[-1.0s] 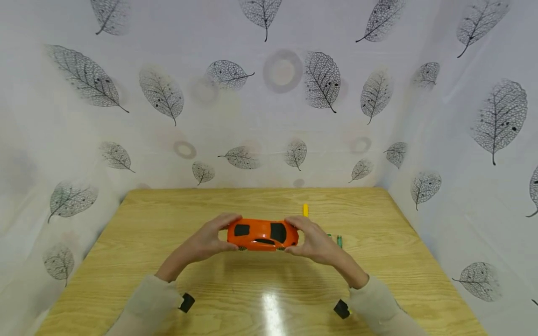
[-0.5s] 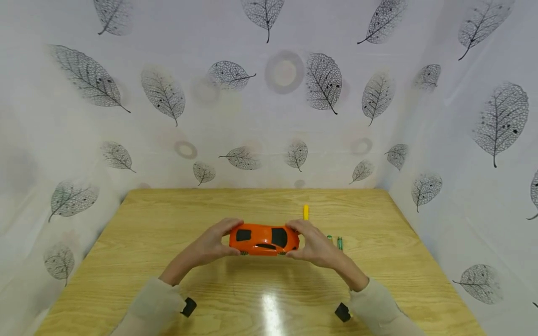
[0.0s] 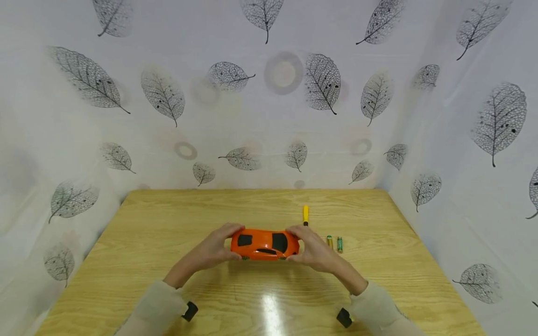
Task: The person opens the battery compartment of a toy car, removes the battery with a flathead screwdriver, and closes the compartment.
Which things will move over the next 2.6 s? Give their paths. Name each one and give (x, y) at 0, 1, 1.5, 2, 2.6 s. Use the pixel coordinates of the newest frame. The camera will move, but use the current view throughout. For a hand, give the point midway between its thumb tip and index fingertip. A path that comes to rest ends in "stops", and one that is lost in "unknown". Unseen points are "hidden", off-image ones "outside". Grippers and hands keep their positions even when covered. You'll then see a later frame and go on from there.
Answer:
orange toy car: (265, 245) (264, 253) (264, 255) stops
left hand: (242, 244) (243, 252) (242, 255) stops
right hand: (285, 247) (283, 255) (283, 257) stops

